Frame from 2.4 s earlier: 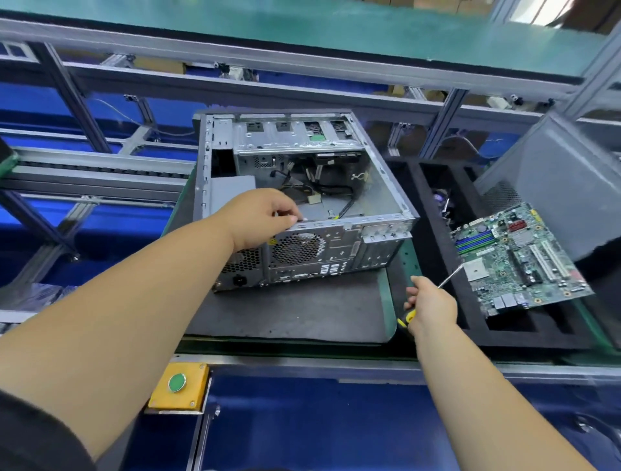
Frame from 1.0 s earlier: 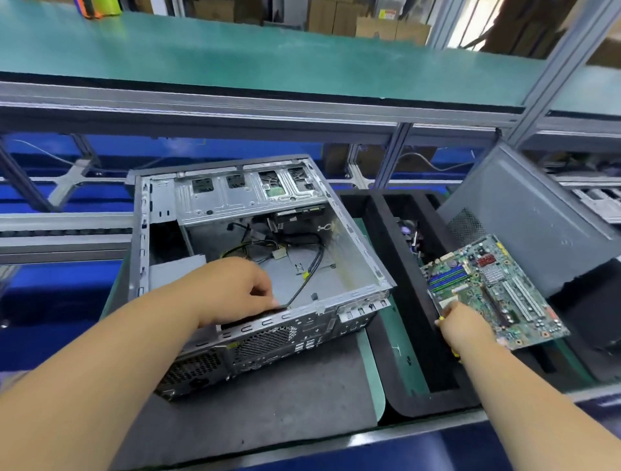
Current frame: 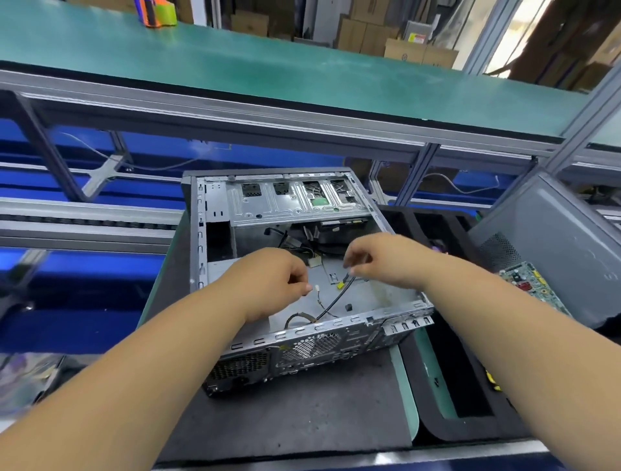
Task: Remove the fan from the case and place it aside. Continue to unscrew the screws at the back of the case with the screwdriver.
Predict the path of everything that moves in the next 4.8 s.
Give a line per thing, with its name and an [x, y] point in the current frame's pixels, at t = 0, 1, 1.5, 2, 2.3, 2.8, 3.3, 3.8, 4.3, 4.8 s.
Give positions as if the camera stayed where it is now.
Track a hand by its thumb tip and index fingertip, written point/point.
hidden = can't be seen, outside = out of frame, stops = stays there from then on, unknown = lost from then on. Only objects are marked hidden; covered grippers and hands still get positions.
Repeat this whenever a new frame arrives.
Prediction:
yellow and black screwdriver: [491, 378] [491, 378] [491, 378] [491, 378] [491, 378] [491, 378] [491, 378] [491, 378] [483, 353] [485, 312]
black cooling fan: hidden hidden [339, 302] [335, 239] [409, 217] [490, 243] [461, 270] [464, 279] stops
left hand: [311, 283]/[299, 293] [334, 288]/[326, 293] [349, 302]/[338, 272] [322, 237]/[333, 217] [396, 210]/[402, 191] [485, 227]/[474, 204] [448, 242]/[449, 227] [454, 251]/[464, 236] [452, 274]/[461, 262] [360, 301]/[370, 293]
right hand: [349, 270]/[344, 267] [363, 304]/[351, 313] [346, 284]/[343, 286] [395, 178]/[377, 191] [460, 189]/[425, 197] [510, 225]/[512, 226] [471, 254]/[480, 265] [483, 258]/[485, 259] [469, 347]/[482, 332] [480, 310]/[476, 304]

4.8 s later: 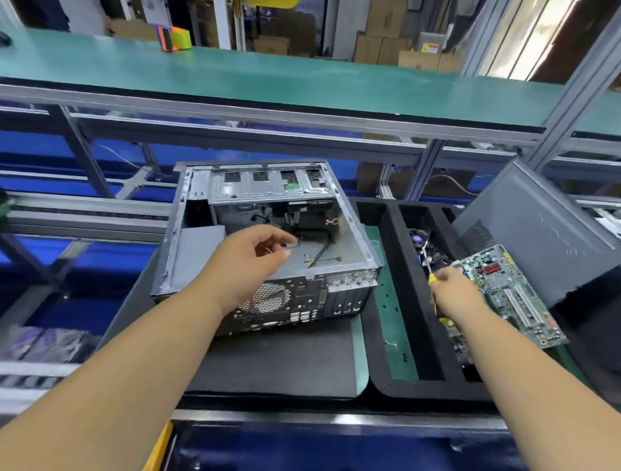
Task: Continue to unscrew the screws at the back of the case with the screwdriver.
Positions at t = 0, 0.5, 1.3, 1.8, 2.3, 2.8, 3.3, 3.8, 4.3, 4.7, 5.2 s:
yellow and black screwdriver: [434, 281] [339, 273] [369, 268] [300, 306] [260, 338] [255, 347] [254, 345] [245, 355] [241, 355] [239, 344] [242, 348]
open metal computer case: [267, 245] [267, 248] [279, 249] stops
left hand: [288, 249]/[295, 241] [181, 280]/[179, 254] [200, 292]/[190, 263] [231, 305]/[224, 253] [239, 305]/[248, 257] [240, 304]/[249, 261] [240, 299]/[248, 267] [241, 298]/[249, 268] [241, 297]/[249, 271] [239, 297]/[249, 271] [230, 288]/[249, 273]
right hand: [433, 281]/[431, 277] [318, 287]/[332, 269] [359, 280]/[364, 271] [300, 307]/[292, 304] [261, 334]/[254, 333] [257, 343]/[250, 340] [259, 341]/[250, 347] [251, 341]/[223, 349] [247, 338]/[222, 349] [246, 338]/[231, 352] [244, 336]/[235, 361]

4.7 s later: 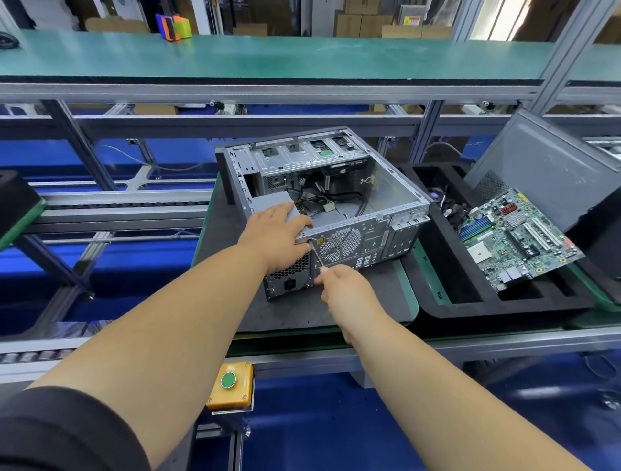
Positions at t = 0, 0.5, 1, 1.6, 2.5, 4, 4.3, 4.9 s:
yellow and black screwdriver: [325, 272] [327, 276] [328, 279] [321, 264] [329, 279] [329, 275] [320, 260] [329, 280]
left hand: [310, 242]/[311, 222] [301, 234]/[312, 223] [306, 226]/[310, 223] [307, 228]/[311, 223] [311, 235]/[310, 224] [311, 236]/[310, 225] [310, 235]/[310, 224] [302, 251]/[311, 224]
right hand: [328, 268]/[317, 282] [325, 268]/[320, 289] [322, 267]/[318, 286] [329, 285]/[338, 270] [326, 269]/[313, 271] [322, 272]/[329, 285] [330, 282]/[328, 267] [323, 274]/[318, 288]

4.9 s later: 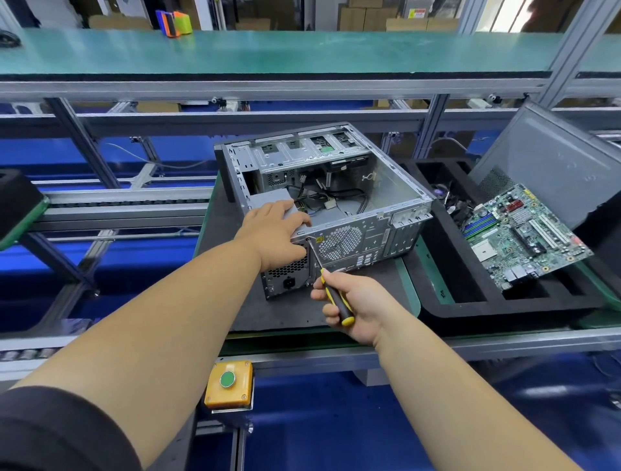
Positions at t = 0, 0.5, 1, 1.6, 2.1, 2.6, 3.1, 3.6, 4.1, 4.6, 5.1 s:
yellow and black screwdriver: [327, 280] [325, 263] [330, 277] [328, 277] [333, 271] stops
left hand: [301, 249]/[310, 222] [310, 241]/[309, 221] stops
right hand: [321, 273]/[316, 287] [334, 282]/[333, 269] [331, 277]/[313, 294] [321, 277]/[333, 287] [318, 272]/[336, 278] [332, 268]/[322, 286] [328, 272]/[338, 271] [333, 273]/[320, 291] [327, 281]/[332, 285] [334, 273]/[329, 297] [332, 275]/[337, 286]

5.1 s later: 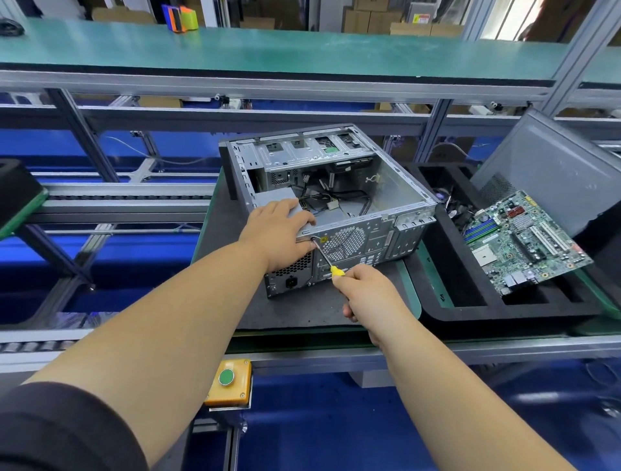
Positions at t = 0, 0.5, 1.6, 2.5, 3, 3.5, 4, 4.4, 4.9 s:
yellow and black screwdriver: [338, 274] [338, 270] [333, 280] [335, 272] [335, 274] [337, 277] [373, 257] [395, 249] [464, 266]
small metal screw: [312, 239] [313, 239] [313, 239] [315, 238] [316, 239] [315, 241] [344, 248] [367, 254] hidden
left hand: [314, 241]/[313, 219] [292, 230]/[302, 215] [312, 244]/[325, 244] [315, 244]/[324, 244] [315, 241]/[323, 243] [313, 243]/[323, 243] [333, 249]/[342, 251] [366, 253]/[375, 258] [381, 248]/[396, 247]
right hand: [336, 275]/[341, 286] [333, 269]/[347, 281] [335, 276]/[327, 285] [323, 273]/[332, 272] [331, 276]/[332, 274] [334, 280]/[333, 277] [356, 260]/[357, 259] [371, 254]/[370, 252] [453, 276]/[448, 270]

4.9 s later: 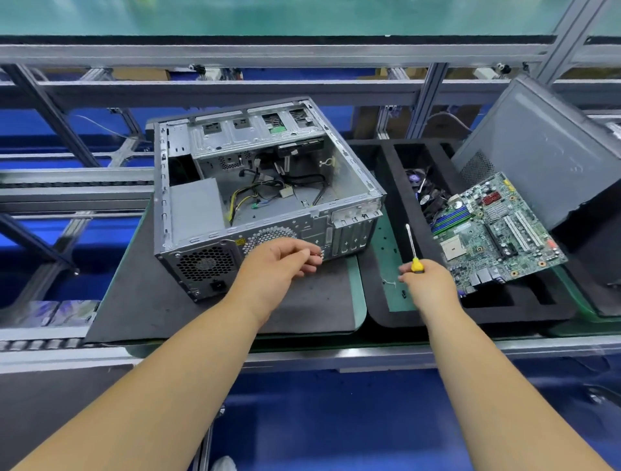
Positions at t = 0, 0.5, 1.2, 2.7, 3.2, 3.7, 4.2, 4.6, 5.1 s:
yellow and black screwdriver: [416, 265] [395, 237] [220, 271] [212, 306] [212, 304] [214, 303] [213, 306] [210, 315] [214, 301]
left hand: [303, 253]/[320, 251] [256, 230]/[264, 216] [179, 268]/[159, 218] [195, 271]/[202, 266] [197, 270]/[201, 266] [199, 272]/[203, 266] [198, 271]/[203, 267] [197, 269]/[203, 269] [212, 271]/[213, 283]
right hand: [405, 276]/[398, 270] [391, 253]/[372, 239] [225, 276]/[213, 268] [217, 307]/[204, 305] [216, 306]/[203, 303] [218, 306]/[204, 303] [210, 307]/[201, 310] [211, 298]/[187, 315] [208, 302]/[219, 302]

